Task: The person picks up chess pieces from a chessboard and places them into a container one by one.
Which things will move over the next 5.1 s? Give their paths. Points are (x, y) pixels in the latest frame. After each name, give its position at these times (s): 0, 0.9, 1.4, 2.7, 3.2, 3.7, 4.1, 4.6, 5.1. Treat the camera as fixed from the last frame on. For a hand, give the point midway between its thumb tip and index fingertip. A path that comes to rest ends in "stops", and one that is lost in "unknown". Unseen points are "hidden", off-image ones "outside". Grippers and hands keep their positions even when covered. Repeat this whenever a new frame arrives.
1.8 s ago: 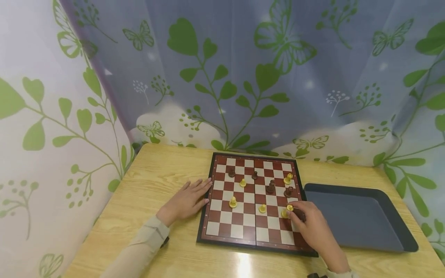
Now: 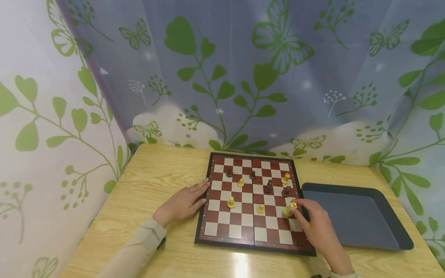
tall cream chess queen: (291, 209) (306, 204) (310, 204) (332, 204) (342, 206) (349, 208) (351, 209) (352, 211) (354, 212)
right hand: (288, 203) (304, 198) (308, 197) (327, 195) (337, 197) (345, 200) (347, 201) (348, 204) (352, 204)

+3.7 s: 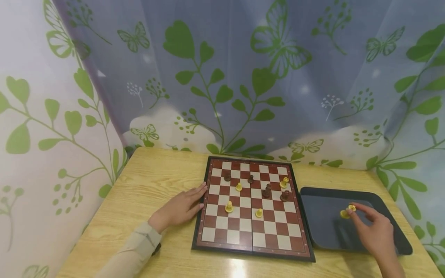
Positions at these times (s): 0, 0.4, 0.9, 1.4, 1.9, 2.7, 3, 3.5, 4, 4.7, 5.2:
tall cream chess queen: (348, 212) (349, 213) (350, 214) (352, 215) (356, 239) stops
right hand: (344, 204) (346, 205) (347, 208) (350, 208) (349, 207) (310, 200) (296, 194) (283, 191) stops

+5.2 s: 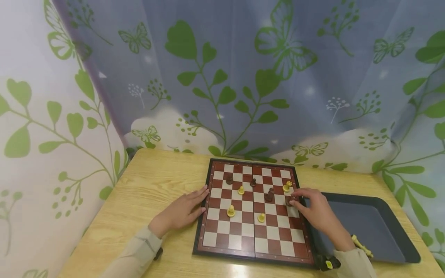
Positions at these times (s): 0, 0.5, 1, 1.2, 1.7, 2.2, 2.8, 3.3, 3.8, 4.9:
dark brown chess piece: (290, 202) (294, 206) (296, 207) (299, 208) (307, 213) (315, 218) (323, 221) (329, 219) (334, 222) (346, 224)
right hand: (287, 195) (290, 199) (293, 199) (297, 202) (305, 205) (312, 211) (318, 215) (325, 214) (330, 215) (343, 216)

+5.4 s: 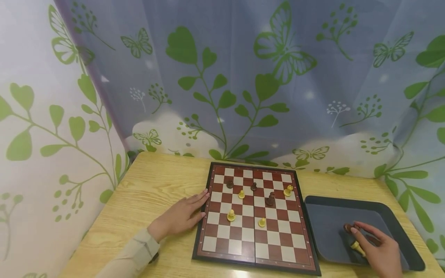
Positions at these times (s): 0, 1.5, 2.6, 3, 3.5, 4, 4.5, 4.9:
dark brown chess piece: (349, 228) (356, 238) stops
right hand: (347, 220) (302, 211) (258, 221) (259, 218) (259, 218) (259, 218) (259, 215) (267, 214)

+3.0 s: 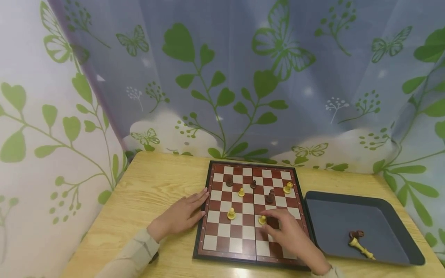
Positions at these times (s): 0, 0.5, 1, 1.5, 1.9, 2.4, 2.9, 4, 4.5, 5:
small cream chess pawn: (263, 219) (263, 220) (263, 220) (262, 217) (270, 217) (280, 218) (292, 217) (323, 221) (335, 219) (339, 216)
right hand: (259, 216) (259, 216) (259, 216) (259, 213) (267, 212) (277, 213) (289, 213) (318, 216) (330, 214) (333, 211)

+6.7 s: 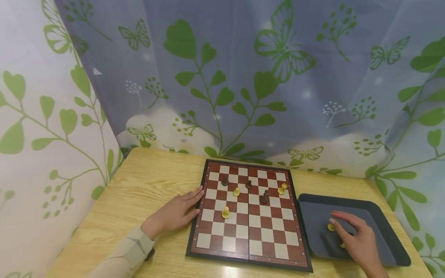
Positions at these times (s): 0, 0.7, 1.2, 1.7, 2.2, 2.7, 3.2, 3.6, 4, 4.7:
cream chess rook: (282, 188) (282, 188) (282, 188) (282, 189) (282, 189) (282, 191) (286, 190) (293, 191) (300, 194) (313, 208)
right hand: (325, 212) (297, 201) (286, 182) (278, 183) (279, 184) (278, 187) (283, 185) (289, 188) (295, 191) (310, 202)

